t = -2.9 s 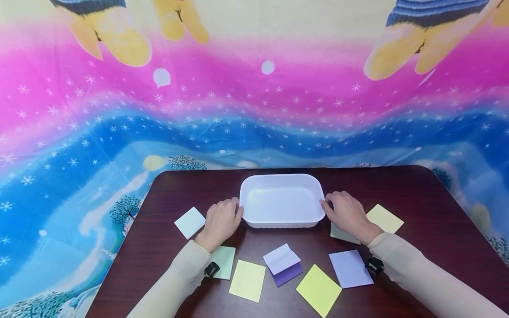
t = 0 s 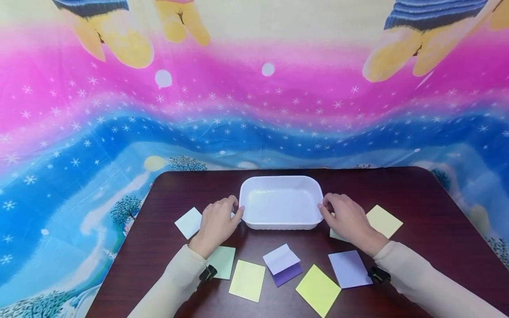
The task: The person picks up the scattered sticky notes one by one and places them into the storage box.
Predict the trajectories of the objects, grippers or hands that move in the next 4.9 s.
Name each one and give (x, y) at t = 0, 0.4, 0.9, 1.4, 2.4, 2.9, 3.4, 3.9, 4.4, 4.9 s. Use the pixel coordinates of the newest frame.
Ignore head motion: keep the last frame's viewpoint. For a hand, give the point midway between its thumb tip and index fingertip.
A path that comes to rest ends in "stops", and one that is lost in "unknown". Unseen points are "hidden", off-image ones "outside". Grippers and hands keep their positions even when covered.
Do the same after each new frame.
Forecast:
left hand: (241, 209) (243, 211) (247, 214) (254, 222) (264, 232) (268, 236) (273, 238) (276, 239) (279, 241) (282, 242)
right hand: (326, 209) (322, 212) (316, 218) (310, 227) (311, 238) (314, 238) (319, 235) (326, 232) (333, 227) (342, 223)

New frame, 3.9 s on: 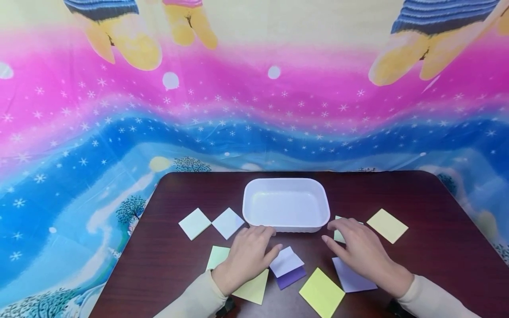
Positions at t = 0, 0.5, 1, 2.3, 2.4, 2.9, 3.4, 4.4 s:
left hand: (280, 241) (283, 243) (286, 244) (292, 250) (292, 250) (296, 249) (301, 248) (307, 251)
right hand: (330, 235) (338, 230) (346, 227) (367, 220) (369, 219) (380, 220) (383, 220) (388, 225)

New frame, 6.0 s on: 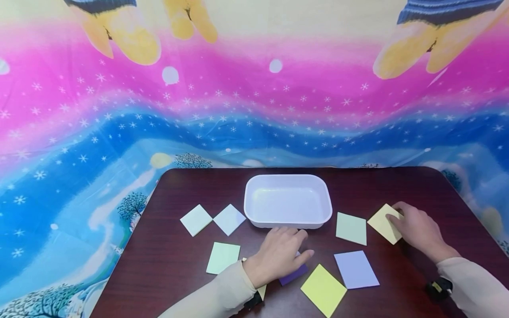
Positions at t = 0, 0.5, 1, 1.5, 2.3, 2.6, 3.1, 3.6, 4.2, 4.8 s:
pale yellow sticky note pad: (387, 223) (385, 221) (384, 218) (382, 216) (376, 213) (373, 213) (370, 213) (364, 214) (355, 213) (347, 212)
left hand: (310, 248) (312, 247) (315, 245) (318, 242) (316, 238) (313, 233) (306, 228) (301, 227) (297, 225) (292, 224)
right hand: (395, 213) (392, 209) (391, 205) (389, 205) (383, 202) (380, 201) (376, 202) (370, 203) (361, 201) (351, 202)

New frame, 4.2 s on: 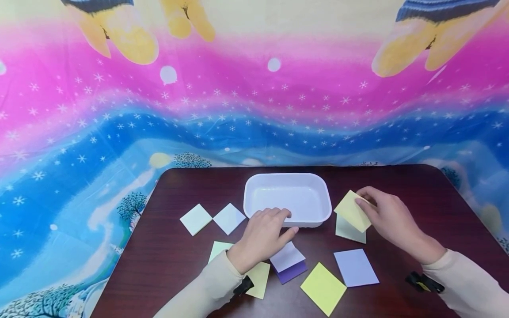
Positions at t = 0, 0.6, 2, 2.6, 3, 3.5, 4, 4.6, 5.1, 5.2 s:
pale yellow sticky note pad: (355, 211) (347, 211) (326, 204) (319, 200) (312, 198) (306, 200) (302, 206) stops
left hand: (296, 223) (291, 223) (283, 221) (281, 220) (279, 220) stops
right hand: (361, 200) (350, 201) (329, 195) (320, 190) (313, 189) (307, 191) (304, 198) (302, 200) stops

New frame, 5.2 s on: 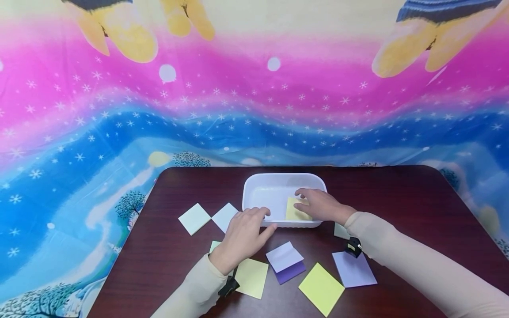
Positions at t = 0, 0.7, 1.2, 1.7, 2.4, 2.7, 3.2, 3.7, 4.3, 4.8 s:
left hand: (275, 221) (275, 222) (274, 222) (273, 223) (273, 226) (271, 226) (266, 226) (262, 225) (257, 225) (253, 228)
right hand: (298, 201) (297, 198) (295, 205) (294, 209) (291, 217) (288, 219) (285, 221) (282, 224) (279, 225) (277, 229)

